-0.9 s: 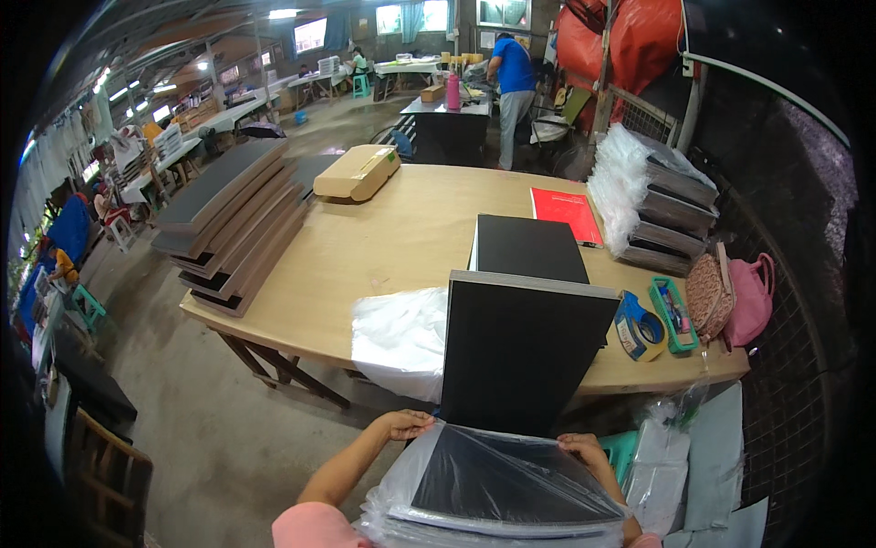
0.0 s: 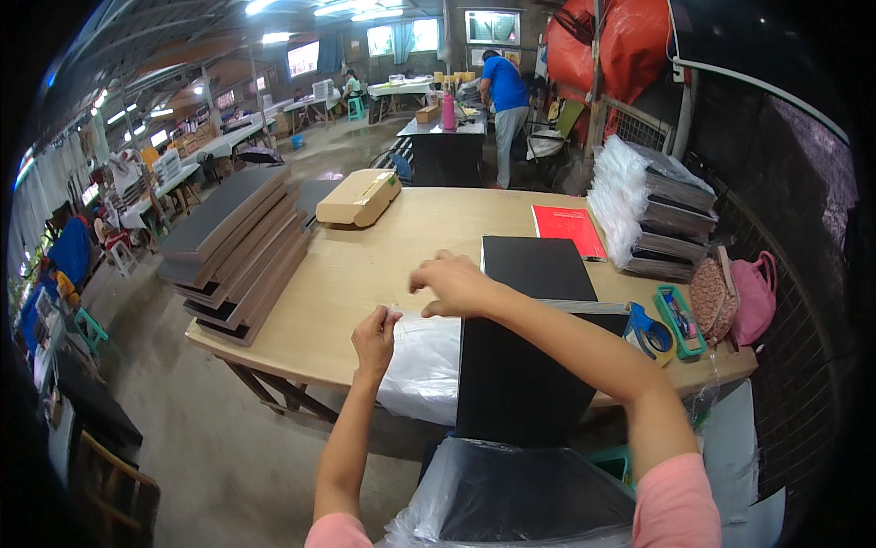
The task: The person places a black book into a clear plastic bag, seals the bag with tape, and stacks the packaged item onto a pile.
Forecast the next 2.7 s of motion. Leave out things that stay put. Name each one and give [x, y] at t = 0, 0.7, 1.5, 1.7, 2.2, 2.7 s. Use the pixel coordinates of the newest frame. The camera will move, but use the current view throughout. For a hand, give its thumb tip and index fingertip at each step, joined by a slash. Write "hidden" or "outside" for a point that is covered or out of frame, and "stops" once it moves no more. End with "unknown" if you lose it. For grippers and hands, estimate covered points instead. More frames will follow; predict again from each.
clear plastic bag: [420, 363] [419, 361] [551, 448] [503, 427] [540, 363] [537, 428]
thin black book: [524, 379] [524, 379] [524, 379] [524, 379] [534, 385] [543, 416]
left hand: [397, 313]/[387, 321] [408, 354]/[418, 374] [440, 448]/[471, 445] [386, 374]/[412, 420] [456, 359]/[479, 322] [437, 405]/[441, 412]
right hand: [432, 314]/[425, 295] [402, 325]/[399, 320] [669, 451]/[629, 485] [646, 452]/[626, 482] [635, 344]/[635, 336] [623, 421]/[610, 412]

